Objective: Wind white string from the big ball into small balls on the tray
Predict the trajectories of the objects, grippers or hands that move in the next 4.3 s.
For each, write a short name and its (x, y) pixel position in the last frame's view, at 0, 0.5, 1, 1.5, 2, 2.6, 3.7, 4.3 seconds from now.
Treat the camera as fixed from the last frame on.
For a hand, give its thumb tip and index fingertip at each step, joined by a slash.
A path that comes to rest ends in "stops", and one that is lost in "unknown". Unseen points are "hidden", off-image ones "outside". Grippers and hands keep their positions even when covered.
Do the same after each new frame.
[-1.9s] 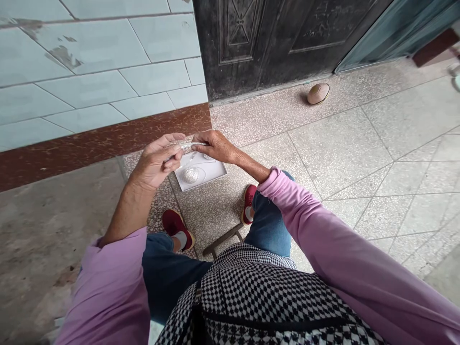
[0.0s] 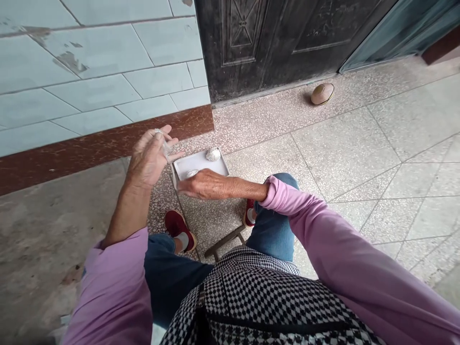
white string coil: (165, 146) (190, 158) (178, 154) (176, 146) (178, 145) (183, 150) (151, 144) (172, 155)
left hand: (165, 135)/(165, 142) (190, 152)/(192, 157) (173, 149)/(183, 160) (175, 134)/(175, 146) (178, 138)/(179, 149) (184, 140)/(186, 151) (131, 118)/(149, 133) (174, 141)/(178, 150)
right hand: (182, 190)/(186, 196) (181, 140)/(198, 150) (177, 122)/(194, 136) (164, 130)/(189, 144) (178, 145)/(192, 149) (183, 140)/(194, 149) (177, 178)/(180, 184) (171, 126)/(183, 144)

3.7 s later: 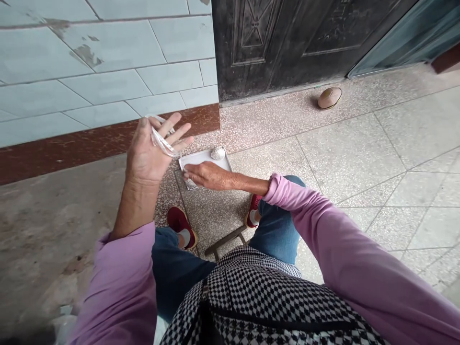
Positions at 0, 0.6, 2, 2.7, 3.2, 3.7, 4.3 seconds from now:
white string coil: (162, 140) (181, 152) (156, 140) (188, 152) (51, 133) (137, 132) (185, 150)
left hand: (146, 113)/(160, 129) (184, 138)/(187, 147) (156, 123)/(162, 126) (183, 134)/(189, 144) unknown
right hand: (184, 174)/(186, 180) (182, 123)/(193, 142) (173, 186)/(171, 189) (190, 126)/(194, 142) (203, 140)/(207, 151) (190, 171)/(195, 175) (189, 127)/(195, 141)

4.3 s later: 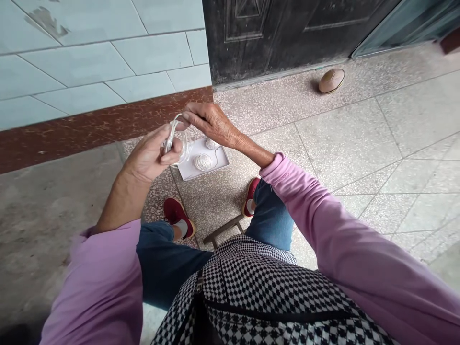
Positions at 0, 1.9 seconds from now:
white string coil: (175, 138) (20, 133)
left hand: (174, 122)/(180, 131) outside
right hand: (176, 113)/(185, 129) (205, 148)/(209, 156)

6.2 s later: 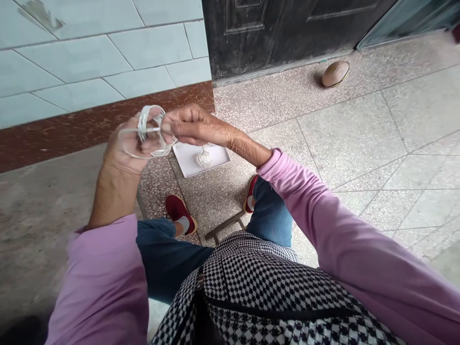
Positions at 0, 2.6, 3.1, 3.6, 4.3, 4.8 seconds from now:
white string coil: (149, 130) (152, 125) (99, 114) (156, 129) (177, 138) (173, 136)
left hand: (144, 107)/(150, 112) (114, 99)/(143, 89) (47, 101)/(60, 87) (153, 116)/(158, 116) (165, 120)/(177, 128) (160, 120)/(174, 125)
right hand: (146, 110)/(169, 141) (184, 97)/(209, 112) (184, 139)/(200, 147) (147, 142)/(172, 154) (162, 98)/(178, 125) (162, 94)/(171, 115)

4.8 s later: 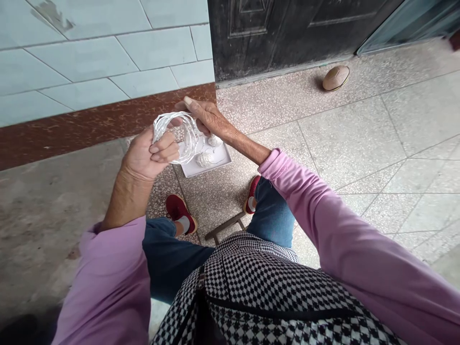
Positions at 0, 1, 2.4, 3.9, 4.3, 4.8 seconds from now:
white string coil: (178, 136) (183, 119) (186, 126) (185, 137) (180, 134) (189, 132)
left hand: (165, 120)/(179, 125) (189, 131)/(183, 129) (188, 149)/(188, 151) (189, 138)/(174, 132) (174, 139)/(170, 130) (188, 142)/(179, 128)
right hand: (169, 94)/(175, 116) (181, 97)/(171, 87) (184, 122)/(170, 123) (182, 129)/(171, 120) (177, 137)/(175, 125) (168, 136)/(190, 134)

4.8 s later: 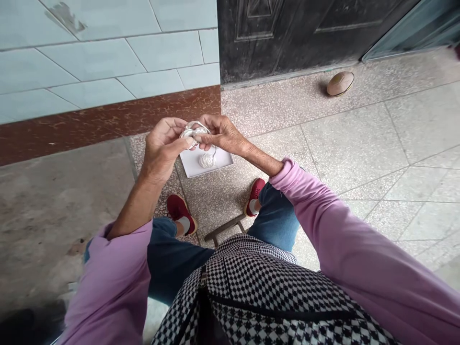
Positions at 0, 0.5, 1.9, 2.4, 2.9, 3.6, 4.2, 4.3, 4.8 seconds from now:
white string coil: (194, 133) (190, 134) (190, 139) (182, 128) (172, 123) (179, 131) (170, 125) (170, 129) (152, 130)
left hand: (193, 143)/(184, 129) (188, 140)/(179, 124) stops
right hand: (173, 137)/(195, 136) (188, 124)/(203, 137) (171, 129)/(189, 136) (165, 126)/(185, 135) (171, 135)/(185, 147) (182, 145)/(190, 155) (173, 141)/(183, 152) (170, 144)/(182, 154) (139, 110)/(179, 136)

